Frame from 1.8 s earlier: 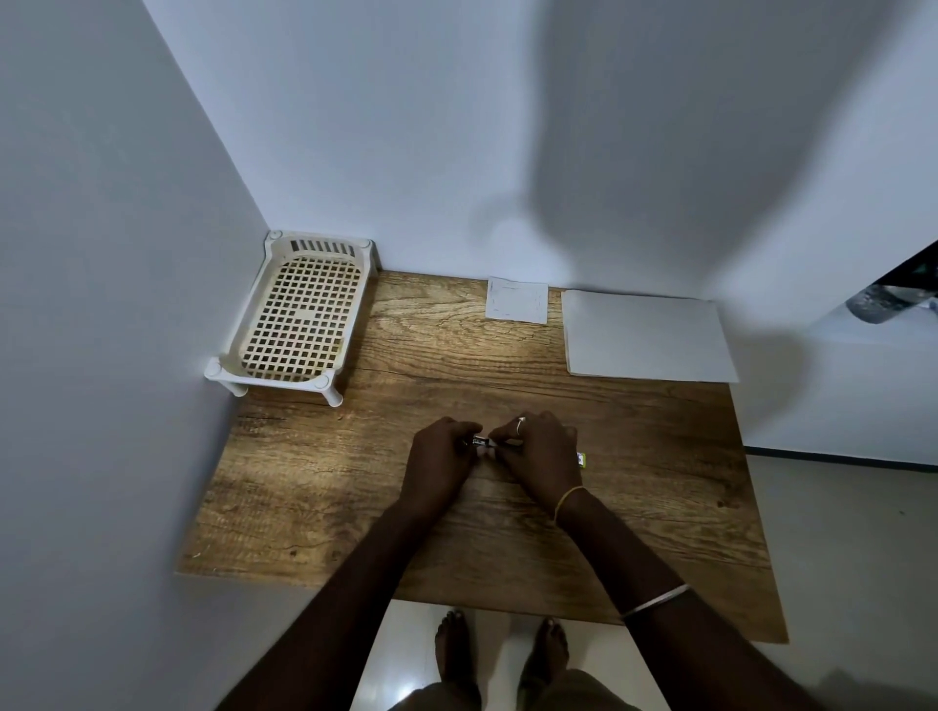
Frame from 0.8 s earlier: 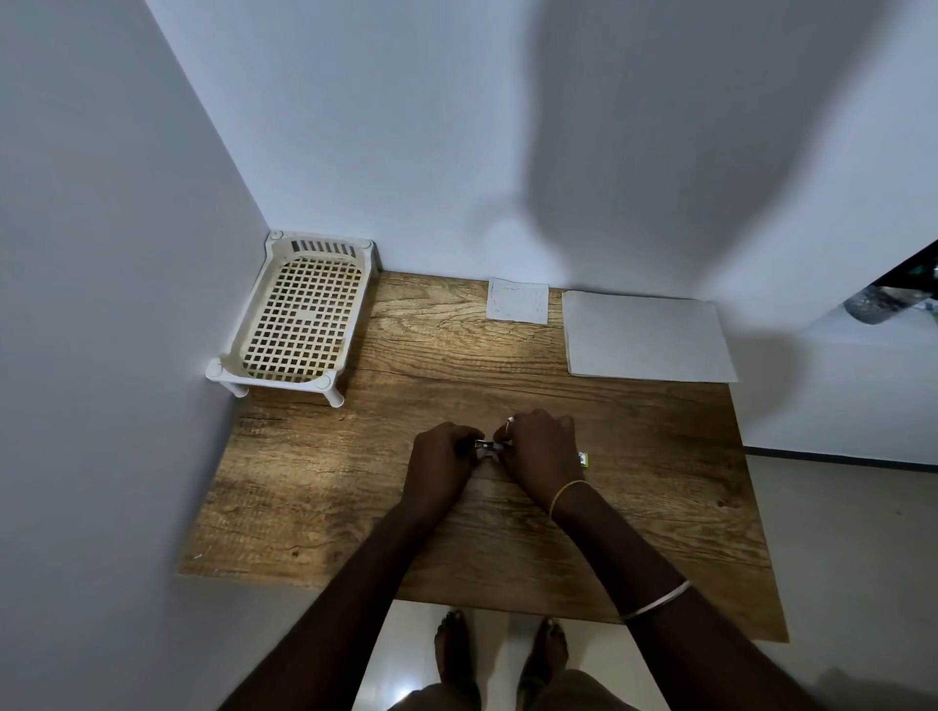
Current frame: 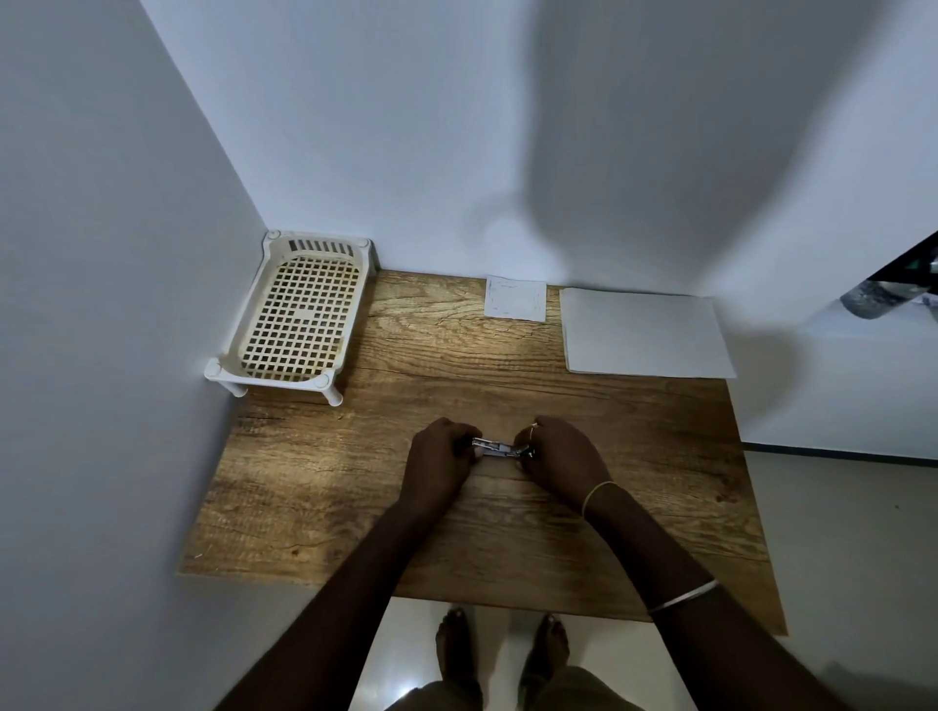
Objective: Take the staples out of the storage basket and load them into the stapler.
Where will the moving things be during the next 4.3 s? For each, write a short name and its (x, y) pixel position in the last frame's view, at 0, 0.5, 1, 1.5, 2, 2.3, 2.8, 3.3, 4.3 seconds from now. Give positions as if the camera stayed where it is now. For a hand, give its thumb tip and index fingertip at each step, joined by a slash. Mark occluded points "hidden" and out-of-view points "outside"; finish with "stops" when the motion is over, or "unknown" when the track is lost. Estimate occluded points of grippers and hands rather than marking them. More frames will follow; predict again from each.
yellow-tipped metal stapler: (503, 450) (508, 429) (520, 435) (528, 433) (540, 443) (535, 445) (531, 440) (516, 441) (526, 429)
left hand: (480, 448)/(477, 427) (486, 433)/(488, 424) (486, 424)/(502, 423) (499, 427)/(509, 420) (523, 441)/(528, 436) (516, 440)/(526, 436) (493, 437)/(513, 430) (492, 434)/(510, 424) (494, 414)/(513, 415)
right hand: (518, 458)/(513, 444) (528, 439)/(525, 433) (541, 440)/(538, 434) (546, 440)/(537, 415) (553, 450)/(543, 429) (549, 448)/(541, 430) (538, 446)/(528, 408) (540, 445)/(518, 429) (516, 447)/(512, 429)

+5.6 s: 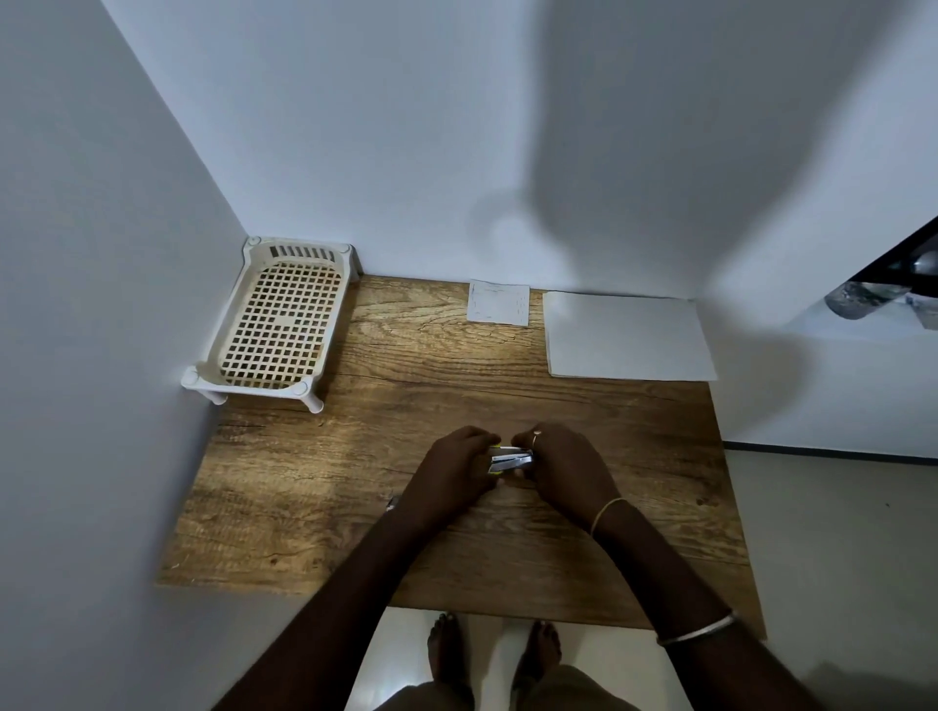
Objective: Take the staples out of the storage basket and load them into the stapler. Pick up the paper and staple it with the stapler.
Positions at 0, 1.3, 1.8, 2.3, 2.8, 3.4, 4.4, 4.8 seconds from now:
yellow-tipped metal stapler: (510, 460) (525, 455) (523, 457) (537, 454) stops
small white paper slip: (498, 303) (498, 303) (498, 303) (498, 303) (504, 299) (503, 311) (500, 378) (500, 379)
left hand: (495, 485)/(497, 438) (507, 476)/(513, 430) (517, 472)/(504, 425) (493, 395)/(488, 343) (486, 385)/(486, 311) (484, 383)/(486, 327) (473, 436)/(482, 394) (474, 427)/(482, 390)
right hand: (518, 469)/(513, 448) (537, 476)/(531, 445) (532, 461)/(541, 429) (518, 394)/(533, 348) (504, 360)/(518, 311) (501, 356)/(510, 330) (504, 416)/(509, 400) (503, 415)/(508, 403)

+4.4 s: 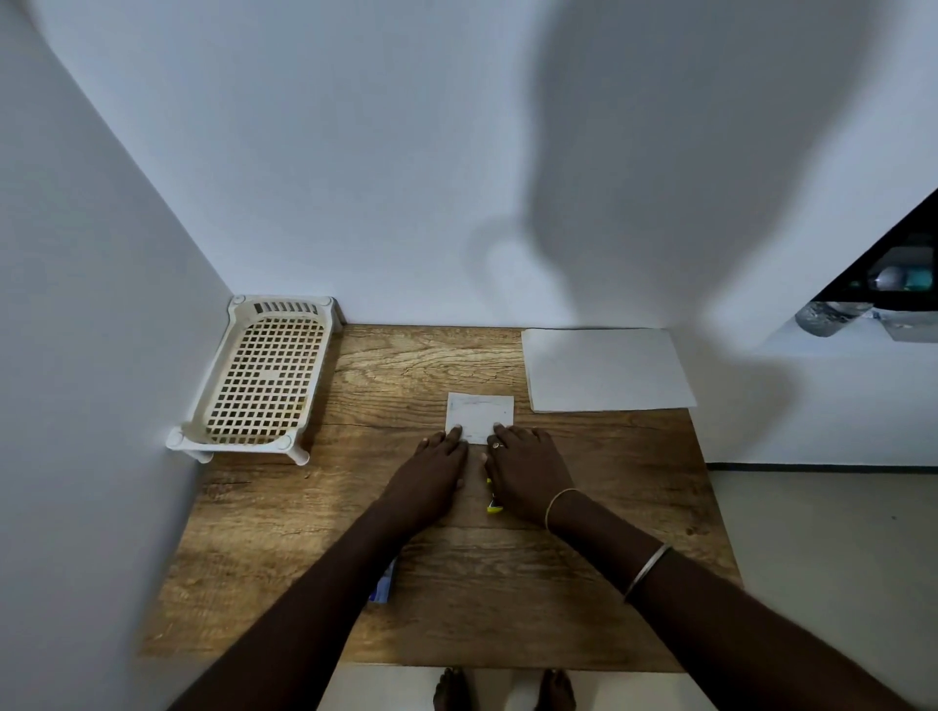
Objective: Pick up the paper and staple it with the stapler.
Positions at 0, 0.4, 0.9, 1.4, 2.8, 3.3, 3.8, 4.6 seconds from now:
yellow-tipped metal stapler: (494, 506) (494, 506) (494, 506) (494, 506) (494, 506) (494, 506) (503, 469) (486, 422)
small white paper slip: (479, 418) (479, 419) (474, 418) (473, 422) (483, 385) (485, 365) (466, 371) (463, 353)
left hand: (458, 478)/(464, 434) (458, 469)/(464, 430) (445, 454)/(448, 424) (448, 452)/(446, 428) (456, 387)/(458, 385) (458, 373)/(458, 369) (441, 379)/(441, 376) (438, 360)/(437, 356)
right hand: (486, 456)/(491, 438) (484, 454)/(490, 441) (491, 433)/(493, 399) (485, 437)/(487, 394) (495, 372)/(497, 353) (521, 445)/(524, 430) (494, 476)/(500, 477) (485, 403)/(474, 410)

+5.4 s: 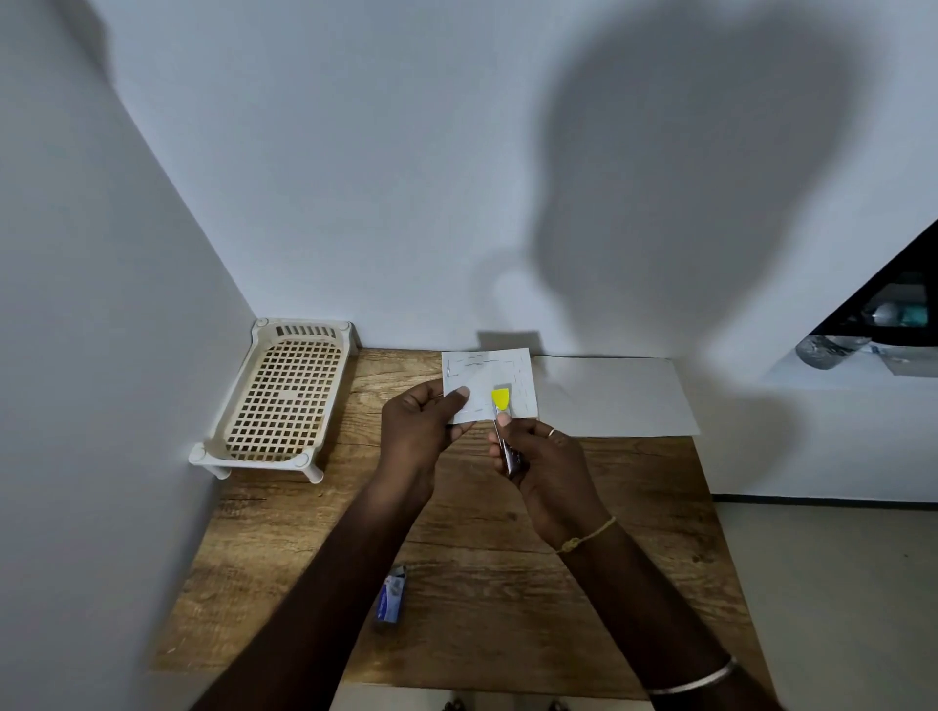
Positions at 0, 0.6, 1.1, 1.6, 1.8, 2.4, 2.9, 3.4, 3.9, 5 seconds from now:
yellow-tipped metal stapler: (506, 434) (504, 446) (510, 449) (511, 442) (513, 441) (516, 448) (519, 502) (518, 512) (520, 488) (520, 488)
small white paper slip: (490, 386) (487, 391) (496, 399) (491, 392) (491, 392) (487, 395) (485, 397) (485, 401) (486, 400) (501, 411)
left hand: (465, 392)/(466, 390) (502, 399)/(487, 388) (494, 394)/(499, 405) (483, 399)/(490, 405) (480, 398)/(486, 400) (479, 399)/(478, 400) (477, 400)/(475, 400) (476, 403)/(472, 405) (476, 403)/(474, 405) (471, 421)/(470, 420)
right hand: (501, 418)/(493, 428) (492, 425)/(488, 432) (497, 431)/(493, 437) (509, 422)/(494, 432) (510, 420)/(495, 430) (507, 460)/(511, 448) (517, 520)/(517, 491) (520, 528)/(516, 500) (522, 485)/(524, 444) (529, 425)/(535, 424)

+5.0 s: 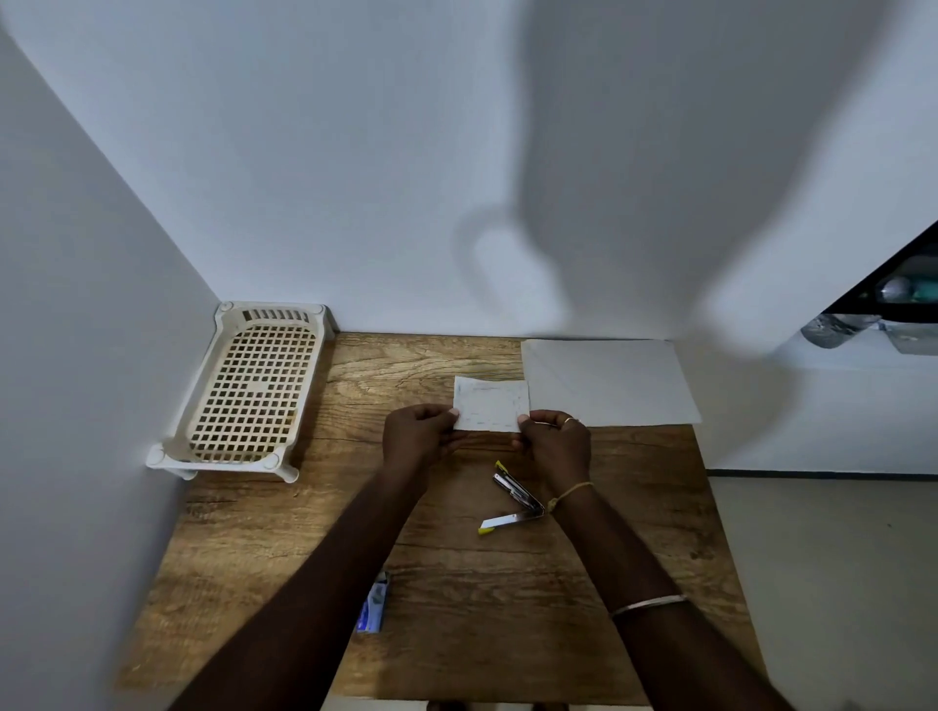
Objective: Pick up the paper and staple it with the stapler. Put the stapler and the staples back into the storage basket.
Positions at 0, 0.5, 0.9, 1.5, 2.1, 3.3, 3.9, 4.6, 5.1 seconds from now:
yellow-tipped metal stapler: (514, 501) (514, 501) (514, 501) (514, 501) (514, 501) (514, 501) (506, 509) (496, 518) (486, 525)
small white paper slip: (491, 405) (488, 421) (483, 424) (490, 425) (486, 398) (484, 356) stops
left hand: (458, 415)/(457, 414) (456, 430)/(452, 428) (450, 430)/(446, 428) (470, 470)/(472, 438) (469, 442)/(469, 408) (454, 410)/(469, 376) (494, 542)/(497, 452) (490, 533)/(500, 472) (445, 540)/(448, 483)
right hand: (521, 418)/(527, 416) (517, 431)/(524, 437) (508, 439)/(521, 446) (506, 456)/(505, 438) (485, 433)/(491, 415) (509, 398)/(504, 379) (516, 520)/(517, 467) (512, 529)/(509, 485) (503, 534)/(495, 494)

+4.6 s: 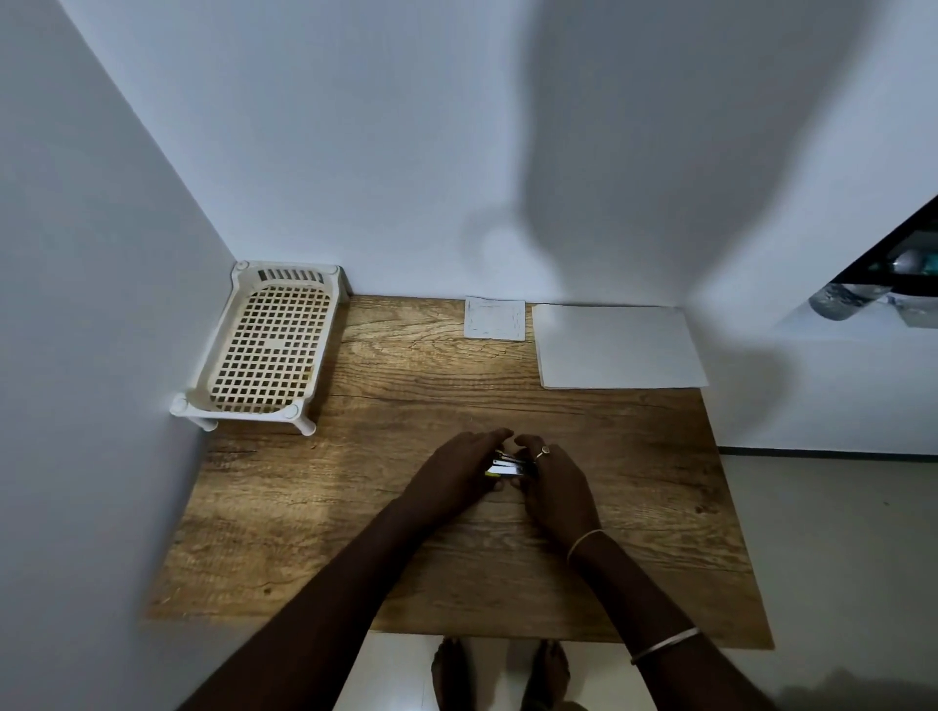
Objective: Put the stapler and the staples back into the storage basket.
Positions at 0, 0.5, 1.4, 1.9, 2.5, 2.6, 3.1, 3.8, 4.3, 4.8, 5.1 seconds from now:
left hand: (498, 484)/(508, 426) (455, 488)/(458, 435) (387, 578)/(376, 514) (391, 571)/(387, 513) (391, 576)/(382, 493) (391, 574)/(380, 492) (388, 573)/(380, 491) (388, 571)/(383, 489) (393, 575)/(382, 495) (389, 571)/(380, 499) (392, 575)/(386, 515)
right hand: (519, 481)/(517, 440) (510, 486)/(503, 448) (408, 529)/(396, 522) (399, 516)/(399, 518) (400, 515)/(398, 515) (401, 514)/(399, 514) (398, 510)/(398, 510) (402, 523)/(395, 512) (406, 516)/(398, 510) (403, 511)/(397, 512) (403, 516)/(406, 513)

